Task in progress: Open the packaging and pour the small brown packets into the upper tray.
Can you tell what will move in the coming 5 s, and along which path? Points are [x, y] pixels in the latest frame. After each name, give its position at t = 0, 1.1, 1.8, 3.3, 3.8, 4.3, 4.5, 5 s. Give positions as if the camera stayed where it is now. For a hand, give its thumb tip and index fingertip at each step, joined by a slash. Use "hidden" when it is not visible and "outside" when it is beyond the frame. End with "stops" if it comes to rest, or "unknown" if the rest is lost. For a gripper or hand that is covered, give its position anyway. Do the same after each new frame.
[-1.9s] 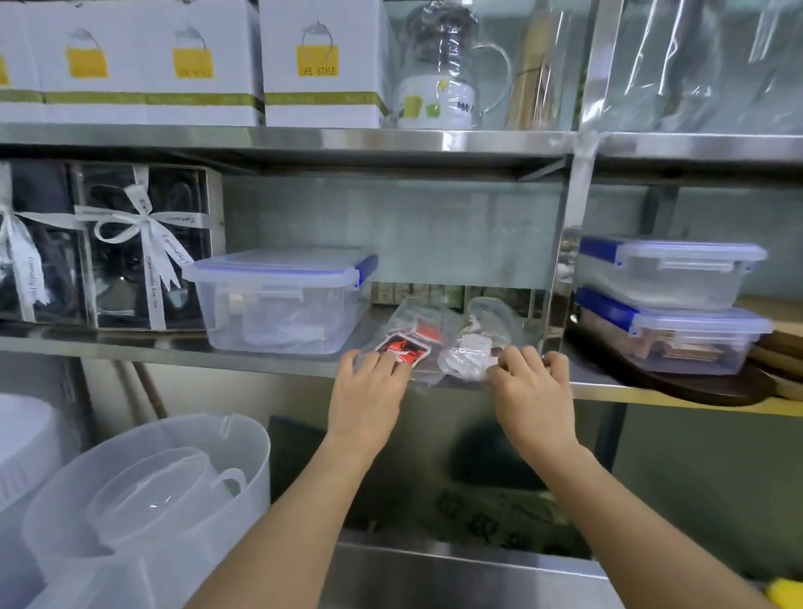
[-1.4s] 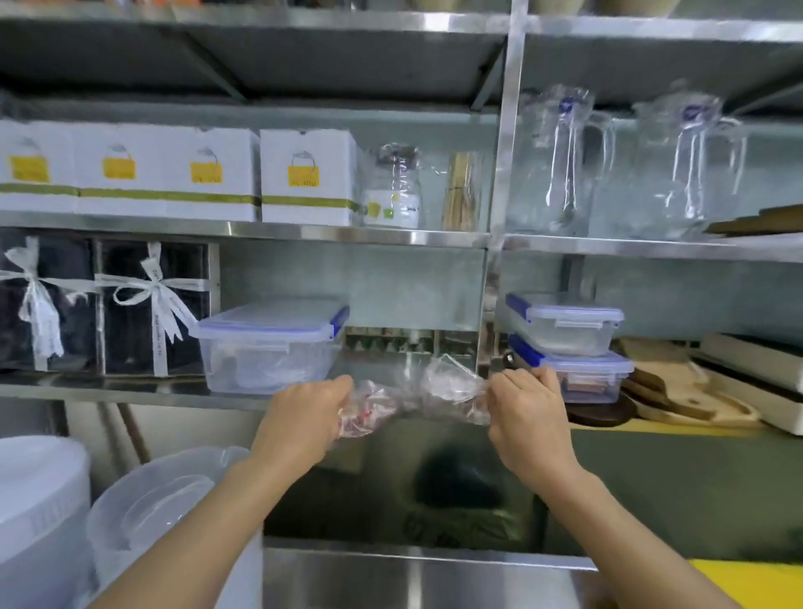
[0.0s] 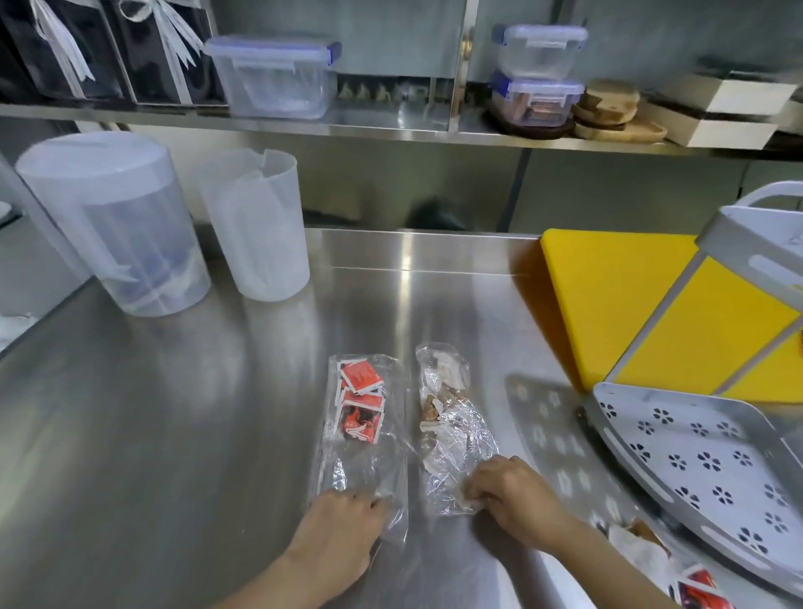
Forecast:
clear plastic bag: [452, 433] [475, 441] [436, 468] [472, 467] [533, 446] [459, 331] [475, 335] [505, 362]
clear plastic bag: [361, 442] [359, 485] stops
small brown and white packets: [448, 421] [473, 431] [491, 405] [542, 449] [569, 462] [496, 406] [529, 418] [569, 420]
left hand: [342, 598]/[369, 553] [427, 477]/[399, 436] [448, 457]/[448, 422] [437, 555]/[458, 514] [519, 425]/[500, 365] [488, 238]/[478, 251] [443, 234]/[458, 246] [493, 284]/[498, 277]
right hand: [492, 501]/[474, 506] [490, 447]/[478, 445] [454, 469]/[464, 444] [475, 530]/[470, 510] [500, 390]/[512, 420] [566, 368]/[560, 372] [584, 329]/[571, 344] [600, 310]/[602, 321]

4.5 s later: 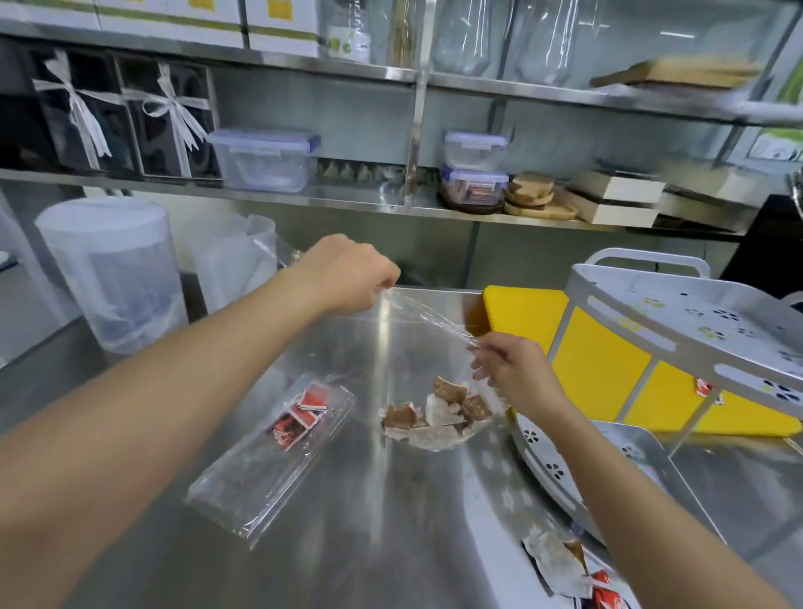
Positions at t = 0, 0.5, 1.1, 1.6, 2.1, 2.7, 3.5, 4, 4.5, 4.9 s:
clear plastic bag: [395, 352] [416, 371] [416, 351] [407, 335] [493, 143] [673, 222] [754, 191] [766, 240] outside [790, 243]
small brown and white packets: [435, 417] [463, 416] [459, 394] [461, 394] [576, 216] [714, 299] [788, 256] [800, 315] outside outside
left hand: [370, 276]/[383, 285] [407, 312]/[413, 309] [384, 286]/[391, 291] [423, 247]/[423, 245] outside [761, 148]/outside outside outside outside outside
right hand: [481, 350]/[472, 362] [488, 334]/[490, 342] [516, 333]/[505, 332] [537, 295]/[522, 294] [740, 20]/[714, 14] outside outside outside outside outside

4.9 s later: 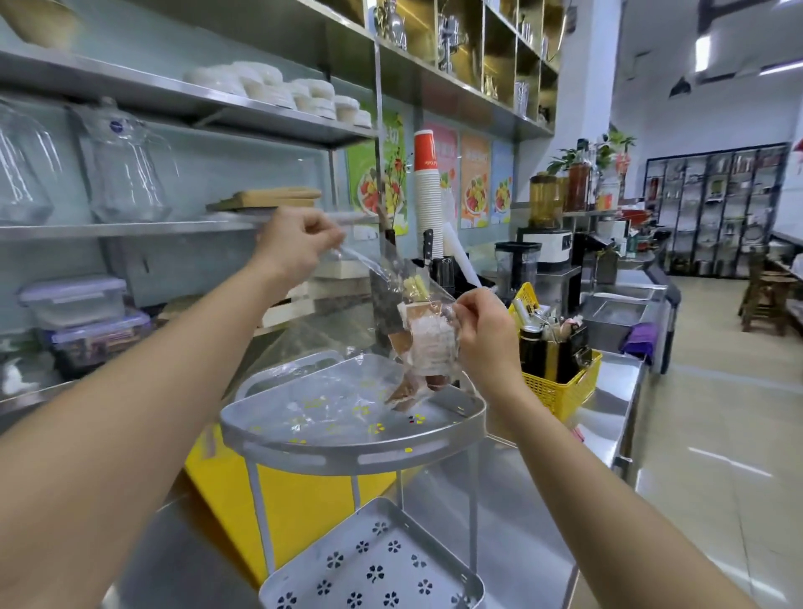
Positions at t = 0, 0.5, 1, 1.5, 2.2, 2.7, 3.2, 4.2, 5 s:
clear plastic bag: [358, 333] [303, 366] [325, 361] [321, 324] [312, 302] [330, 324] [323, 355] [325, 283] [363, 281]
small brown and white packets: [424, 349] [376, 372] [380, 375] [388, 318] [387, 310] [396, 334] [384, 375] [348, 380] [357, 392]
left hand: [348, 230]/[351, 239] [342, 314]/[355, 276] [323, 287]/[324, 299] [269, 238]/[260, 230] [274, 230]/[259, 232] [294, 281]/[287, 295] [288, 352]/[284, 350] [253, 252]/[257, 262] [296, 305]/[288, 306]
right hand: [461, 303]/[455, 306] [402, 317]/[396, 321] [430, 352]/[429, 361] [433, 247]/[430, 256] [446, 224]/[442, 230] [457, 239]/[454, 245] [422, 334]/[418, 332] [419, 226]/[419, 244] [420, 328]/[422, 322]

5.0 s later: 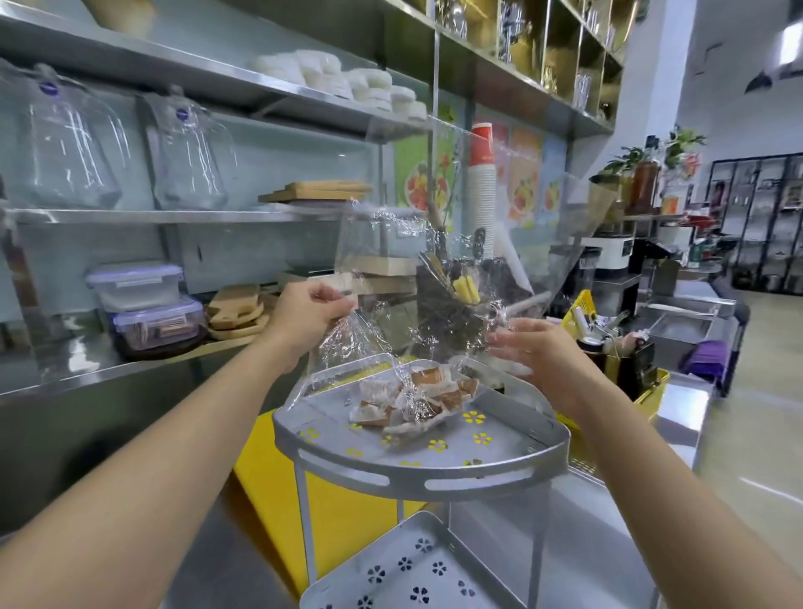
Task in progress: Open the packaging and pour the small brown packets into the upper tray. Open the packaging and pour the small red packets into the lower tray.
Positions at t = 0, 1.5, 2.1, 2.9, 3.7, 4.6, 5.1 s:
clear plastic bag: [439, 283] outside hidden hidden hidden hidden hidden
left hand: [356, 304]/[348, 304] outside unknown
right hand: [490, 337]/[490, 330] [182, 483]/[190, 401] outside outside outside outside outside

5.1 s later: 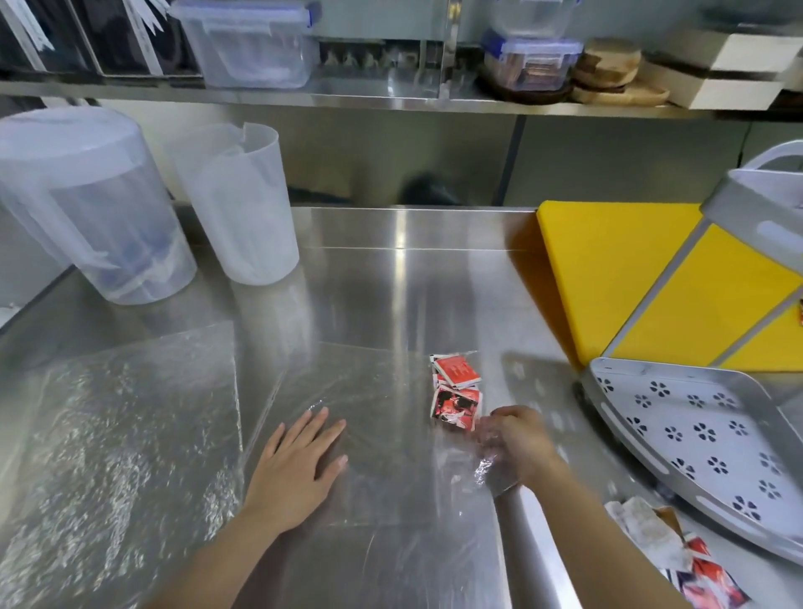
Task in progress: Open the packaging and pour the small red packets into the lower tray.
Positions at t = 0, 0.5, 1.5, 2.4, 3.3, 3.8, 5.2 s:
clear plastic bag: [383, 433] [372, 434] [372, 344] [462, 296] outside [787, 434] [798, 456]
small red packets: [455, 390] [463, 391] [474, 406] [507, 398] hidden hidden [696, 435]
left hand: [350, 451]/[345, 412] [436, 576]/[440, 467] [424, 236]/[416, 253] [526, 201]/[532, 207] [784, 564]/[770, 437] [694, 493]/[744, 434] [695, 407]/[695, 406]
right hand: [483, 433]/[484, 426] [474, 553]/[445, 440] [531, 284]/[527, 304] [602, 296]/[583, 316] outside outside [789, 457]/[789, 472]

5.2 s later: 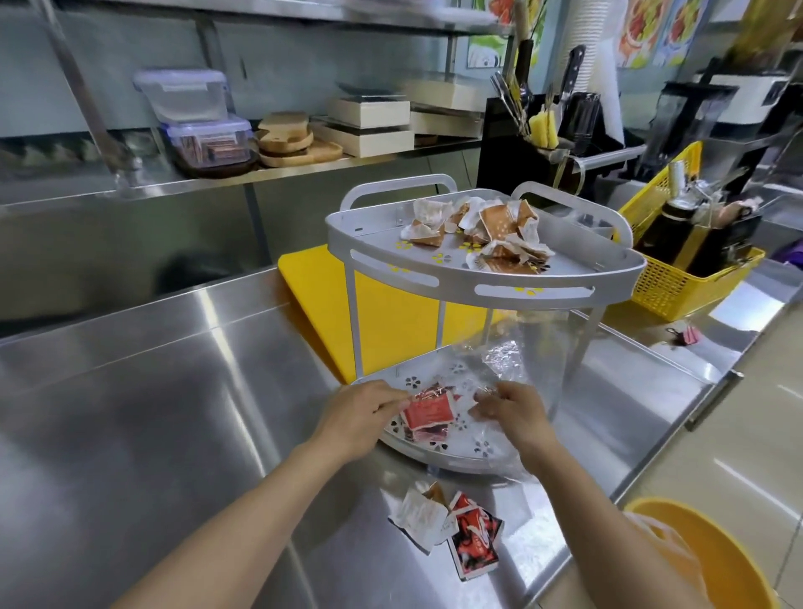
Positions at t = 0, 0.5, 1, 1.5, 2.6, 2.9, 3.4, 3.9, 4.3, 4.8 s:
clear plastic bag: [483, 396] [474, 380] [463, 410] [466, 445] [435, 560] [431, 549] [419, 583] [385, 523] [235, 563] outside
small red packets: [428, 413] [435, 386] [426, 425] [429, 430] [430, 405] [430, 405] [430, 405] [430, 405] [430, 405] hidden
left hand: [407, 396]/[413, 393] [412, 321]/[419, 322] [383, 392]/[375, 424] [390, 497]/[401, 473] [363, 466]/[356, 464] [375, 429]/[379, 431] [353, 428]/[362, 428] [304, 451]/[303, 437] [134, 489]/[113, 480] outside
right hand: [477, 400]/[479, 412] [498, 374]/[502, 373] [467, 422]/[472, 438] [531, 455]/[568, 484] [513, 462]/[501, 476] [517, 457]/[513, 465] [520, 456]/[511, 463] [495, 482]/[496, 472] [361, 449]/[357, 422] outside

